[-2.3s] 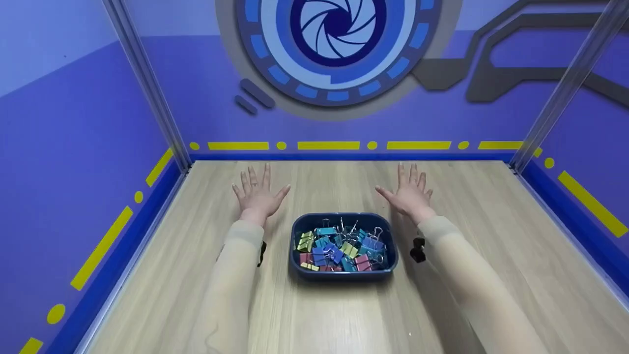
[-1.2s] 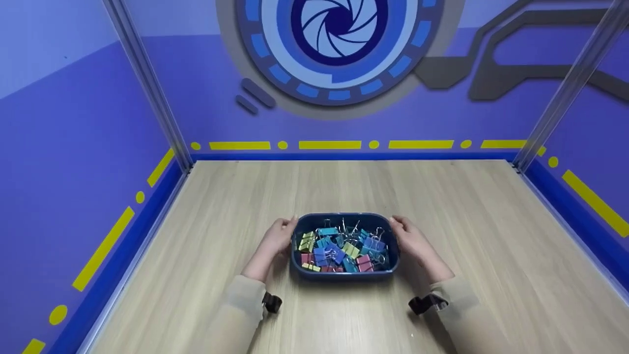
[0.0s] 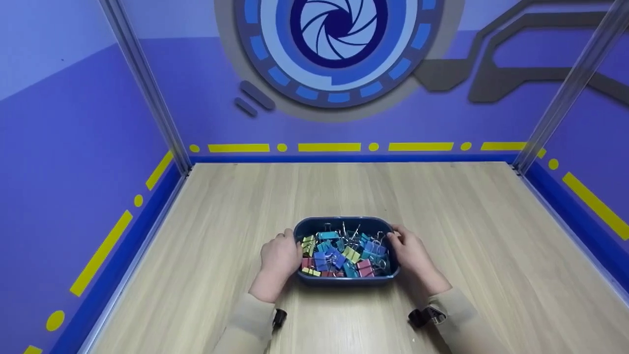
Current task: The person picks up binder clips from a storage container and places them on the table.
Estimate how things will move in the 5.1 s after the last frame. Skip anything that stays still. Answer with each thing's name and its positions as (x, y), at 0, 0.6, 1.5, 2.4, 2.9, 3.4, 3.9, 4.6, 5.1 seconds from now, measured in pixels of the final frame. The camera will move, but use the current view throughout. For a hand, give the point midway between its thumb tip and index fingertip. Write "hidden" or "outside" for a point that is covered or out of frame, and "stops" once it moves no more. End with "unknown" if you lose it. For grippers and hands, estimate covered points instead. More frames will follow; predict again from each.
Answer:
blue binder clip: (321, 261) (321, 261) (321, 261) (321, 261) (322, 262) (323, 250) (337, 234) (392, 210) (412, 223)
right hand: (391, 233) (391, 233) (384, 229) (334, 259) (331, 261) (333, 251) (348, 238) (405, 214) (422, 225)

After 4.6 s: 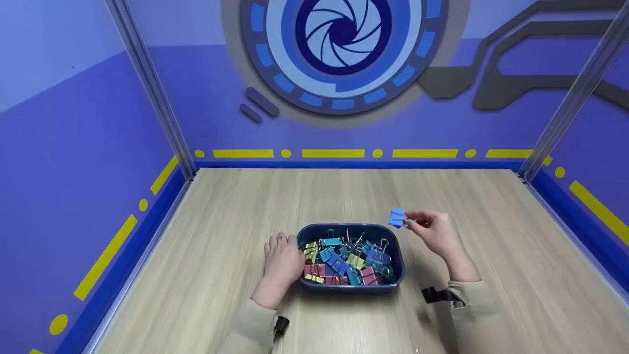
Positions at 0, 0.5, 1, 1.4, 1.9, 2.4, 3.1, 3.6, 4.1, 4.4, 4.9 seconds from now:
blue binder clip: (396, 217) (416, 231) (416, 240) stops
teal binder clip: (353, 276) (353, 276) (353, 276) (353, 276) (353, 276) (353, 276) (353, 276) (351, 278) (346, 271) (344, 261) (337, 265)
right hand: (409, 221) (426, 233) (426, 242) (424, 242) (425, 237) (415, 223) (356, 265) (351, 274) (354, 258) (358, 256) (348, 262)

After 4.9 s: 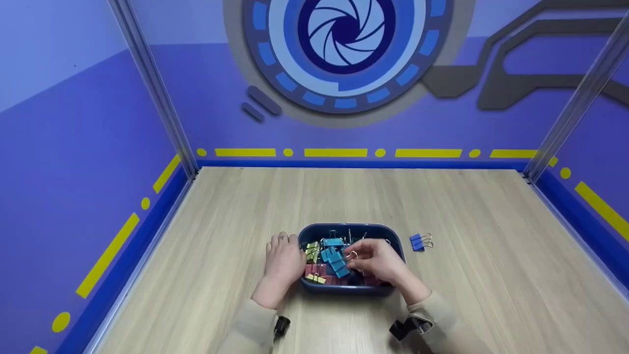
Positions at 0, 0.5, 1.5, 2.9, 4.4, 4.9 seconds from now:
teal binder clip: (338, 265) (335, 274) (338, 256) (437, 228) (436, 240) (430, 238)
right hand: (349, 262) (348, 268) (352, 258) (449, 228) (446, 238) (445, 228)

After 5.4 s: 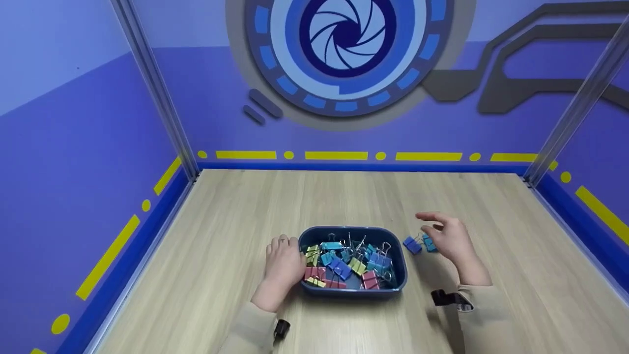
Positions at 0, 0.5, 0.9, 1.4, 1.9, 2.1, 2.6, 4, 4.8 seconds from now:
pink binder clip: (334, 285) (334, 285) (334, 285) (337, 284) (341, 284) (339, 285) (333, 278) (389, 234) (458, 229)
right hand: (422, 224) (366, 257) (341, 271) (339, 280) (342, 281) (341, 281) (341, 273) (403, 233) (470, 227)

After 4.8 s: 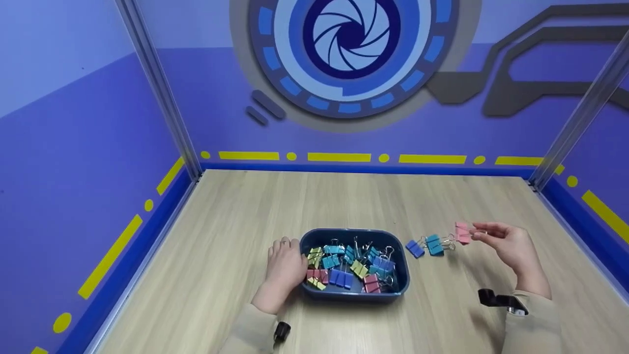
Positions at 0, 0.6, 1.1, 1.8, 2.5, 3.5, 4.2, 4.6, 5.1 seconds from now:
pink binder clip: (462, 233) (466, 247) (467, 245) (461, 247) stops
right hand: (474, 231) (477, 245) (479, 244) (471, 244) (473, 235) (390, 245) (349, 258) (349, 266) (348, 278)

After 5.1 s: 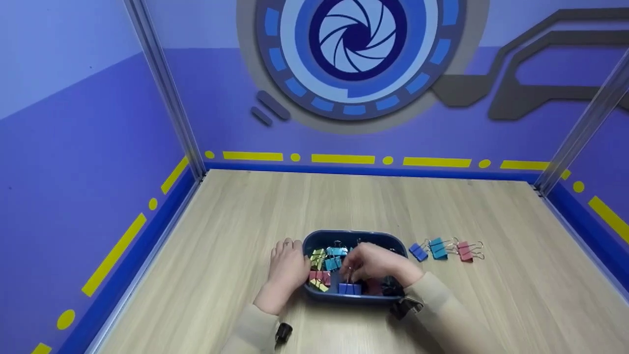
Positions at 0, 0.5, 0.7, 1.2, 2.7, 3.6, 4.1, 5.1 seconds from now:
blue binder clip: (350, 289) (344, 285) (344, 281) (354, 262) (427, 271) (416, 252) (417, 253) hidden
right hand: (350, 280) (349, 276) (350, 271) (367, 254) (439, 266) (428, 248) (432, 243) (384, 254)

